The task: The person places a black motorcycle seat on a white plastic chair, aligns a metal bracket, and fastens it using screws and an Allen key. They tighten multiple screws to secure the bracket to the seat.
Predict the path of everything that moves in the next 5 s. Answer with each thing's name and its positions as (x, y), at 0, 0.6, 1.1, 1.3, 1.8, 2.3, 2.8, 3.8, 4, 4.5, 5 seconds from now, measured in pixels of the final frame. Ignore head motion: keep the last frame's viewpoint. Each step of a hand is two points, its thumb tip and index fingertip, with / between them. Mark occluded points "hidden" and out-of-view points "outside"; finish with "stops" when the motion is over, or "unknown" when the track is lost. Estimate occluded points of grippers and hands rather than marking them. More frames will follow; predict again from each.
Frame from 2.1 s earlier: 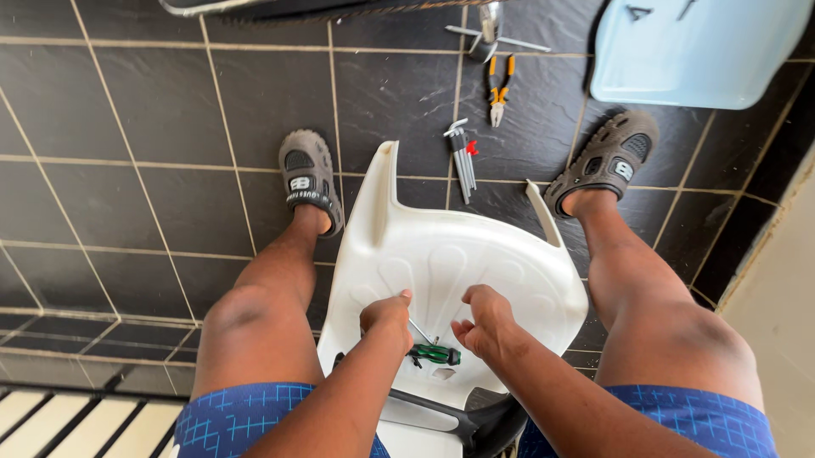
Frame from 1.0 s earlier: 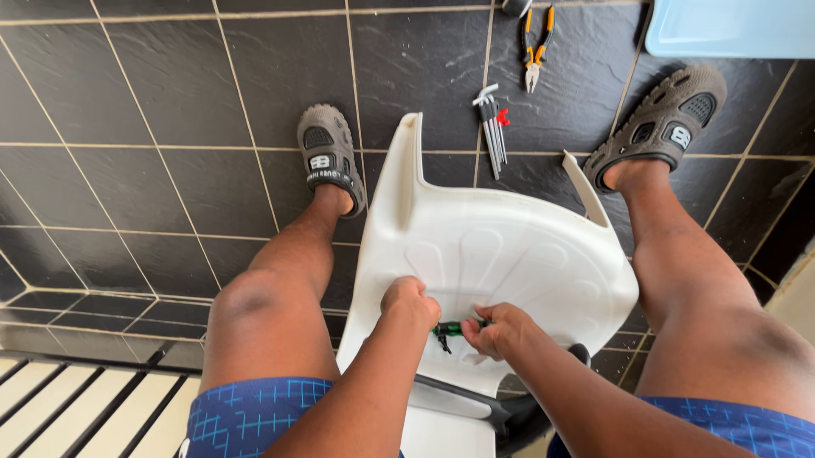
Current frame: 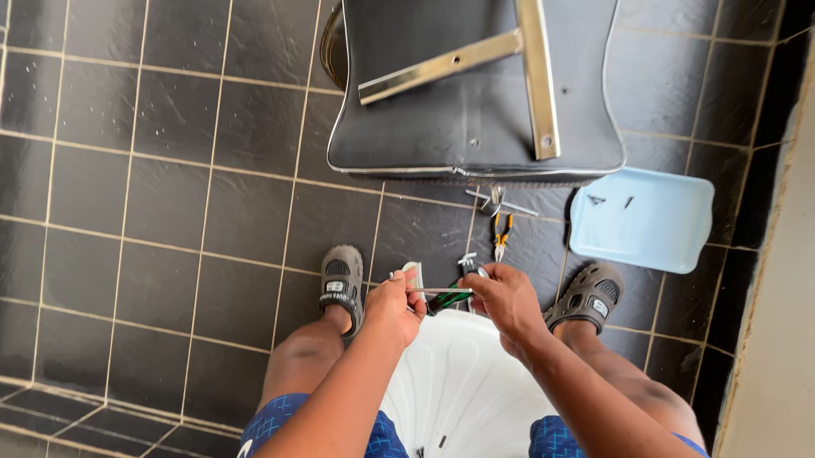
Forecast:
green and black screwdriver handle: (448, 300) (633, 74) outside outside outside outside outside outside stops
silver Allen key: (439, 290) (499, 195) outside outside outside outside outside outside stops
chrome T-shaped bracket: (509, 45) (509, 45) (509, 45) (509, 45) (509, 45) (509, 45) outside outside outside stops
left hand: (398, 272)/(414, 271) (429, 111)/(459, 127) outside outside outside outside outside outside outside outside outside
right hand: (465, 280)/(467, 282) (574, 62)/(556, 61) outside outside outside outside (562, 16)/outside outside outside outside outside

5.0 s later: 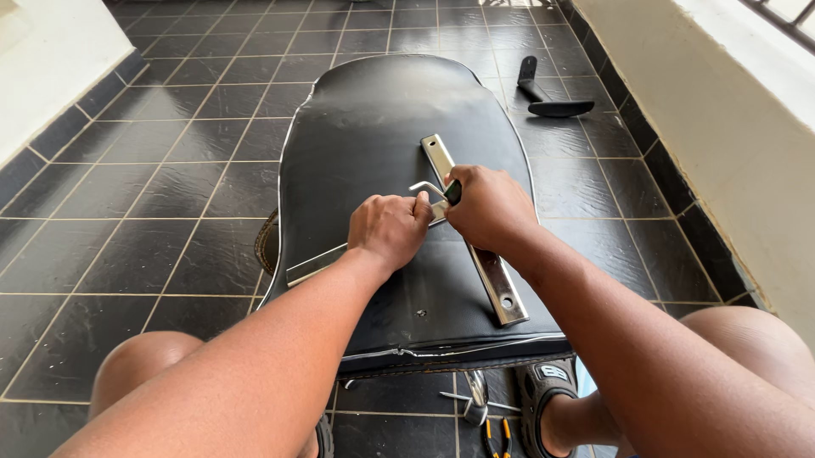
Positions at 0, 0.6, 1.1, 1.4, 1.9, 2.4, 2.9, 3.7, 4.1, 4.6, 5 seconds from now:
green and black screwdriver handle: (453, 192) (454, 194) (455, 195) (456, 196) (455, 195) (456, 194) (462, 189) (480, 188) (476, 215) (507, 228) (508, 228)
silver Allen key: (432, 187) (433, 187) (433, 188) (434, 189) (434, 188) (435, 188) (440, 184) (452, 188) (451, 213) (481, 222) (482, 222)
chrome T-shaped bracket: (437, 212) (438, 211) (438, 211) (437, 211) (438, 209) (439, 208) (441, 211) (416, 247) (426, 266) (428, 272) (434, 285)
left hand: (427, 192)/(411, 228) (430, 194)/(417, 226) (432, 194)/(416, 228) (432, 196)/(415, 228) (431, 194)/(414, 227) (431, 193)/(414, 225) (434, 192)/(418, 215) (416, 204)/(412, 238) (437, 234)/(414, 250) (339, 268)/(339, 238) (333, 279)/(332, 258)
right hand: (452, 211)/(451, 189) (450, 212)/(450, 185) (449, 213)/(451, 183) (449, 214)/(451, 183) (449, 215)/(451, 184) (450, 213)/(452, 182) (450, 213)/(459, 186) (459, 224)/(468, 203) (466, 245)/(471, 219) (479, 258)/(500, 233) (480, 254)/(501, 237)

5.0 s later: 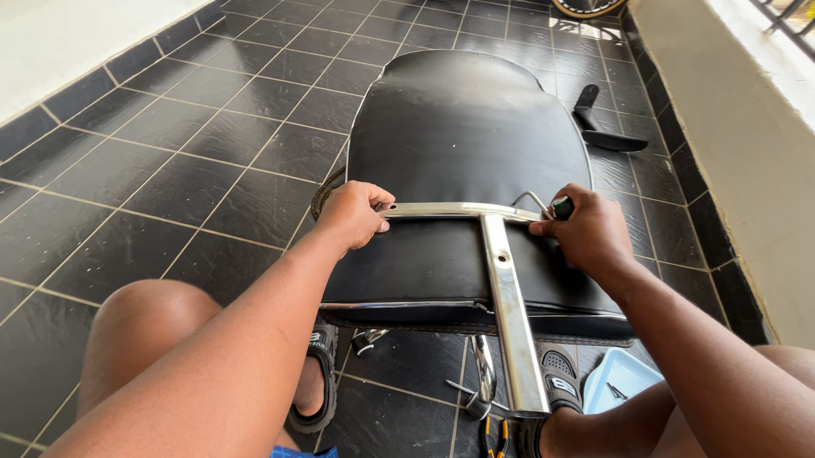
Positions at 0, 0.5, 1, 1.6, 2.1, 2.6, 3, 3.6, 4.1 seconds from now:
green and black screwdriver handle: (560, 210) (563, 203) (597, 212) (616, 205) (575, 169) (579, 162) (570, 161) (555, 164) (492, 170)
silver Allen key: (536, 201) (536, 196) (555, 195) (574, 175) (541, 176) (547, 173) (537, 167) (493, 172) (444, 139)
silver screw: hidden hidden hidden (487, 177) (516, 177) (502, 169) (497, 166) hidden hidden
left hand: (387, 229)/(388, 210) (388, 237)/(389, 218) (438, 197)/(418, 194) (485, 177)/(496, 172) (513, 175)/(523, 170) (499, 167)/(512, 162) (496, 168)/(508, 162) (457, 166)/(468, 174) (399, 164)/(414, 164)
right hand: (529, 229)/(551, 219) (531, 227)/(553, 212) (555, 214)/(568, 206) (570, 182)/(573, 175) (527, 184)/(533, 180) (528, 175)/(534, 175) (524, 172)/(532, 174) (513, 160)/(545, 149) (485, 184)/(490, 166)

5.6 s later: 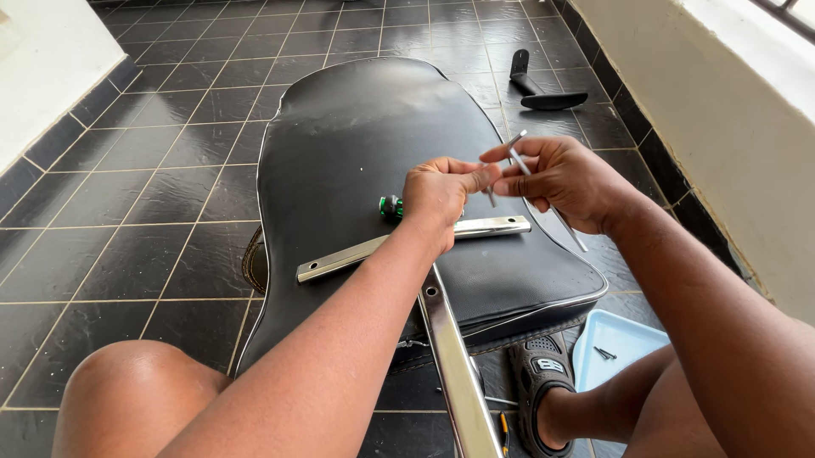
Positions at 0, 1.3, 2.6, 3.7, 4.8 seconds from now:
silver Allen key: (537, 187) (582, 245) (568, 243) (573, 248) (577, 242)
chrome T-shaped bracket: (427, 270) (417, 270) (404, 268) stops
silver screw: (490, 195) (537, 228) (527, 231) (529, 236) (532, 228)
left hand: (500, 171)/(483, 178) (452, 242)/(428, 235) (304, 275)/(298, 246) stops
right hand: (495, 183)/(484, 166) (549, 215)/(549, 220) (533, 214)/(528, 218) stops

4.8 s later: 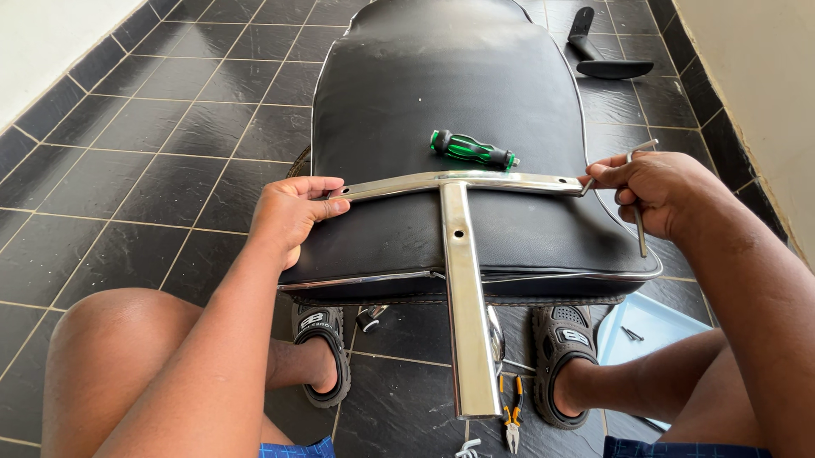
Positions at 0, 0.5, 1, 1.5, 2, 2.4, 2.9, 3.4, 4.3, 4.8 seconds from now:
silver Allen key: (635, 204) (629, 200) (623, 184) (583, 167) (585, 157) (589, 149) (589, 151) (582, 156) (591, 163) (569, 169)
chrome T-shaped bracket: (455, 206) (451, 205) (453, 213) (451, 214) (448, 215) (448, 215) (451, 214) (455, 220) (450, 221) (428, 228)
silver screw: (587, 186) (579, 183) (565, 166) (556, 185) (553, 184) (554, 184) (557, 178) (552, 182) (556, 186) (538, 194)
left hand: (347, 205)/(343, 182) (413, 164)/(398, 150) (488, 190)/(478, 176) (487, 191)/(477, 178) (487, 202)/(470, 182) (489, 186)/(472, 178) (496, 187)/(482, 183) (495, 190)/(507, 174) (485, 193)/(516, 180) (471, 192)/(503, 187)
right hand: (595, 166)/(588, 170) (587, 165)/(583, 166) (574, 150)/(574, 146) (554, 182)/(557, 172) (554, 180)/(558, 170) (557, 169)/(561, 162) (557, 174)/(562, 162) (549, 182)/(572, 177) (557, 177)/(558, 171) (533, 194)/(553, 194)

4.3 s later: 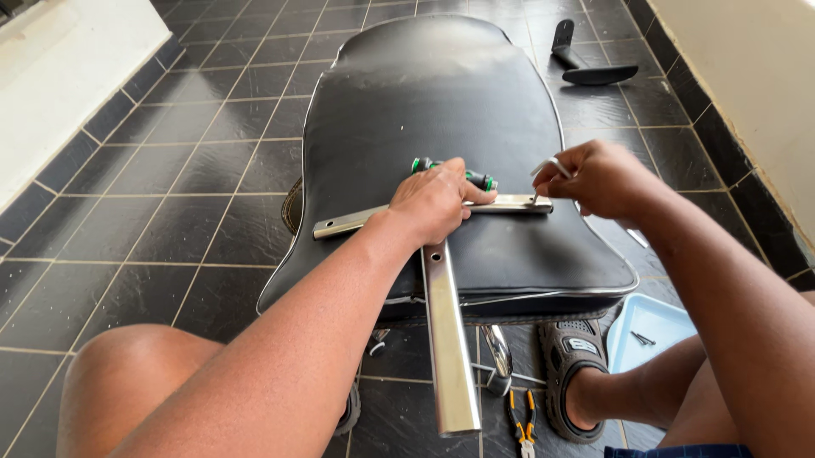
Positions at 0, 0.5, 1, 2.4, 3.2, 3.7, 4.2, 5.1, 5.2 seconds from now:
silver Allen key: (565, 173) (546, 180) (563, 195) (573, 188) (526, 196) (393, 202) (394, 198) (358, 183) (352, 184)
chrome T-shaped bracket: (434, 242) (414, 250) (416, 251) (419, 221) (431, 220) (434, 234) stops
silver screw: (535, 198) (519, 207) (518, 210) hidden hidden hidden hidden hidden hidden
silver screw: hidden hidden hidden hidden hidden (344, 219) (332, 198) (331, 211) (330, 211)
left hand: (466, 211)/(495, 196) (453, 212)/(483, 204) (454, 214)/(484, 204) (381, 204)/(355, 177) (336, 215)/(329, 195) (297, 154)/(348, 181) (319, 170)/(341, 172) (342, 233)/(335, 212) (342, 233)/(336, 214)
right hand: (534, 189)/(536, 183) (514, 207)/(534, 205) (514, 216)/(525, 209) (518, 204)/(533, 193) (464, 182)/(479, 187) (337, 211)/(346, 199) (342, 191)/(350, 186) (331, 204)/(333, 190) (329, 204)/(331, 191)

